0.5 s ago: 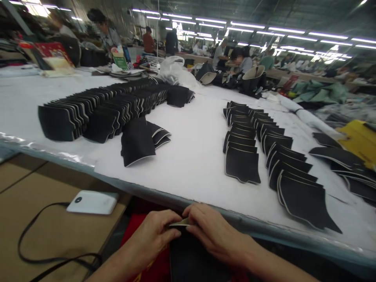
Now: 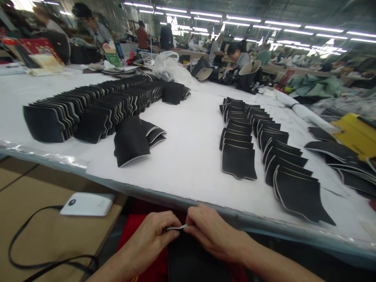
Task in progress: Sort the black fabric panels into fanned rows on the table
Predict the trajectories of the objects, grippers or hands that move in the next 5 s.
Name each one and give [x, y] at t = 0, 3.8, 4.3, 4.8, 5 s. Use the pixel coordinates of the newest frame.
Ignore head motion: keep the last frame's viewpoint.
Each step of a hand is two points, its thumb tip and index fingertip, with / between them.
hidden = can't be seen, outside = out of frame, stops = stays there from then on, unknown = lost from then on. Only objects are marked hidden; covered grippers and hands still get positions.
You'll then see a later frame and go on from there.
black fabric panel: [189, 255] [140, 130] [145, 136] [149, 138] [148, 138]
small stack of black fabric panels: [135, 139] [135, 139] [135, 139] [155, 130] [151, 133]
left hand: [180, 229]/[182, 240] [154, 139]/[140, 126] [143, 134]/[134, 128] [148, 128]/[128, 115] [148, 124]/[129, 112]

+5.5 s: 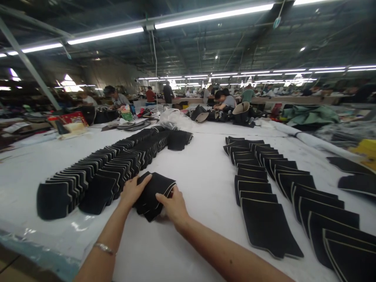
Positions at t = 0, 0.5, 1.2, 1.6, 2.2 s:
small stack of black fabric panels: [157, 196] [156, 197] [161, 194] [164, 197] [164, 159]

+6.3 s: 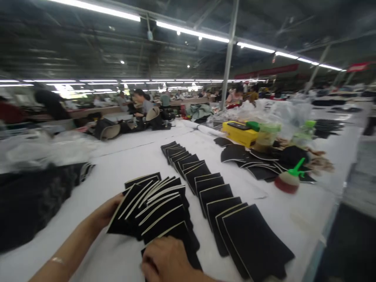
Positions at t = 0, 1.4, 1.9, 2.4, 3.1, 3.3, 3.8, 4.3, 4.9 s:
fanned bunch of black fabric panels: [144, 205] [121, 256] stops

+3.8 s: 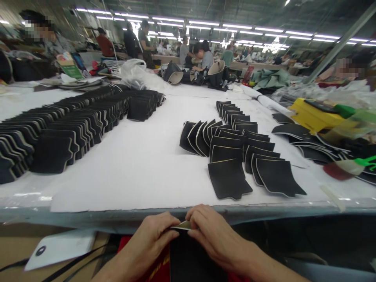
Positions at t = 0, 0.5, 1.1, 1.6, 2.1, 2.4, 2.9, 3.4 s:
black fabric panel: [191, 255] [194, 257] [198, 257] [199, 259] [203, 254] [206, 254] [202, 259] [199, 259]
left hand: [176, 231]/[181, 236] [180, 230]/[185, 243] [190, 230]/[190, 244] [192, 232]/[194, 243] [197, 230]/[195, 241] [205, 229]/[200, 242] [206, 231]/[194, 243] [197, 233]/[194, 245]
right hand: [191, 231]/[190, 232] [191, 230]/[194, 233] [197, 234]/[198, 230] [196, 235]/[201, 237] [209, 234]/[215, 237] [207, 231]/[214, 238] [204, 230]/[214, 242] [201, 236]/[204, 244]

